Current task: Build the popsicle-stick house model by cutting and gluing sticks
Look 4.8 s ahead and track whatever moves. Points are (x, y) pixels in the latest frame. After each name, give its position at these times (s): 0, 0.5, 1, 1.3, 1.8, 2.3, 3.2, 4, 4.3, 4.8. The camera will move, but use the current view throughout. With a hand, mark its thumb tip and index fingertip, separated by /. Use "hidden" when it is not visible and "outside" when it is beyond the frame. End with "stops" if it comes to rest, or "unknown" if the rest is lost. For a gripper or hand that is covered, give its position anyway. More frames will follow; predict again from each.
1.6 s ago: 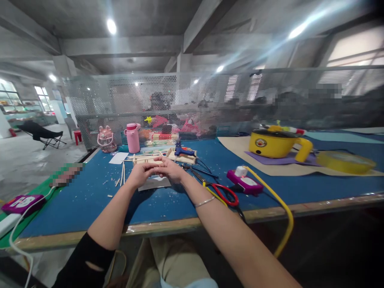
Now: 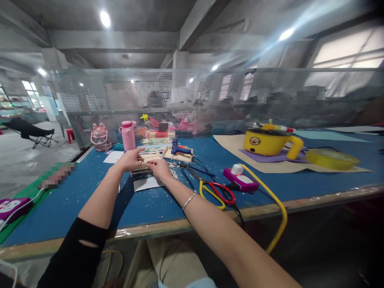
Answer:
left hand: (143, 164)/(145, 149) (144, 165)/(146, 150) (145, 165)/(148, 151) (147, 163)/(149, 150) (145, 163)/(148, 150) (146, 163)/(149, 151) (146, 163)/(149, 153) (146, 164)/(149, 154) (147, 163)/(146, 163) (147, 164)/(145, 163)
right hand: (146, 164)/(146, 163) (147, 165)/(146, 164) (147, 165)/(145, 165) (148, 166)/(145, 165) (155, 165)/(151, 161) (151, 163)/(149, 162) (149, 165)/(147, 165) stops

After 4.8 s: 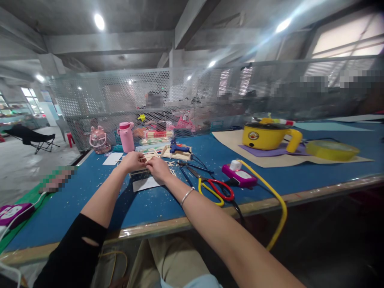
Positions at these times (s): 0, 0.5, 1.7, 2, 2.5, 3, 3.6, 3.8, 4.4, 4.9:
left hand: (146, 165)/(144, 163) (142, 164)/(145, 157) (143, 164)/(147, 154) stops

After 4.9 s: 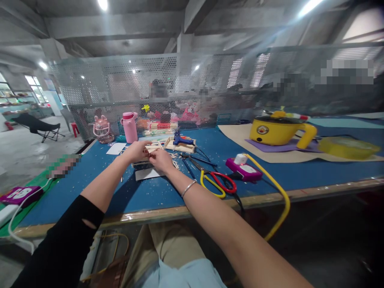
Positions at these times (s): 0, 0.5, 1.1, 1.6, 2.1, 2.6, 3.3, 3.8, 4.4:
left hand: (146, 154)/(152, 144) (146, 154)/(152, 141) (143, 151)/(143, 147) (141, 151)/(142, 144) (138, 153)/(139, 144) (140, 157)/(141, 144) (147, 153)/(151, 146) stops
right hand: (151, 158)/(149, 158) (150, 157)/(149, 158) (150, 157)/(149, 158) (147, 143)/(145, 145) (147, 157)/(151, 162) (149, 156)/(148, 158) (152, 157)/(149, 158) (150, 157)/(150, 158) (155, 154)/(154, 160)

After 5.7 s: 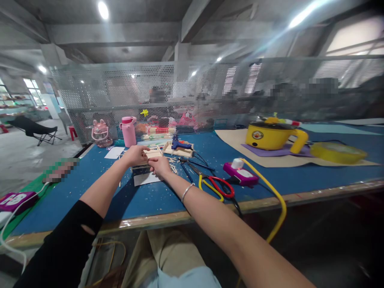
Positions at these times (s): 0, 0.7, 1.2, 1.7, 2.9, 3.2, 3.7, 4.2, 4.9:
small wooden stick: (147, 158) (147, 158) (147, 157) (146, 157) (154, 164) (153, 163) (151, 163) (154, 165) (150, 160)
left hand: (146, 158)/(149, 151) (148, 161)/(150, 150) (147, 160)/(149, 149) (146, 158)/(149, 146) (155, 169)/(156, 167) (155, 167)/(155, 164) (155, 168)/(154, 157) (156, 170)/(158, 165) (149, 158)/(150, 162)
right hand: (148, 162)/(146, 161) (149, 162)/(146, 163) (149, 161)/(146, 163) (147, 160)/(145, 161) (152, 168)/(155, 170) (153, 163)/(156, 167) (152, 163)/(156, 166) (152, 167)/(157, 170) (150, 161)/(150, 164)

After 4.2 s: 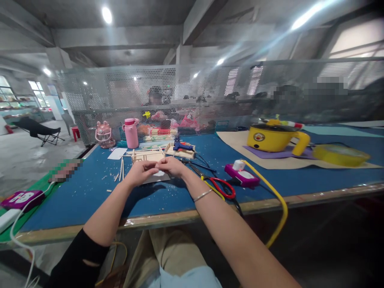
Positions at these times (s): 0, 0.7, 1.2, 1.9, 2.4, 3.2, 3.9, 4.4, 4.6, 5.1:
red and yellow handled scissors: (208, 179) (208, 179) (208, 179) (208, 179) (208, 179) (208, 179) (208, 179) (205, 177) (206, 177) (206, 171)
left hand: (158, 170)/(161, 166) (152, 159)/(152, 163) (156, 160)/(155, 162) (154, 172)/(155, 176) (155, 170)/(154, 174) (155, 168)/(155, 173) (160, 174)/(159, 177) (157, 164)/(156, 167) (157, 164)/(155, 169) (158, 163)/(156, 164)
right hand: (154, 168)/(159, 171) (152, 162)/(152, 165) (154, 159)/(153, 163) (154, 170)/(153, 173) (155, 168)/(155, 171) (154, 166)/(155, 168) (161, 171)/(160, 174) (207, 186)/(203, 177) (208, 184)/(205, 174) (212, 184)/(200, 169)

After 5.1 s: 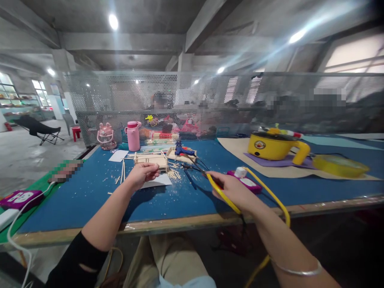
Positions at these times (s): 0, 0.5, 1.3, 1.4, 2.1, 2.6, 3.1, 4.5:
red and yellow handled scissors: (209, 177) (180, 176) (179, 178) (179, 178) (181, 177) (180, 175) (179, 176) (173, 162)
left hand: (161, 167)/(158, 168) (164, 173)/(164, 170) (164, 176)/(166, 177) (164, 176)/(166, 176) (166, 175)/(165, 178) (166, 177)/(167, 176) (166, 177)/(166, 176) (161, 169)/(165, 167)
right hand: (214, 190)/(202, 175) (173, 191)/(173, 175) (173, 194)/(171, 177) (173, 191)/(171, 177) (185, 184)/(174, 178) (186, 185)/(173, 174) (183, 183)/(172, 172) (163, 163)/(165, 159)

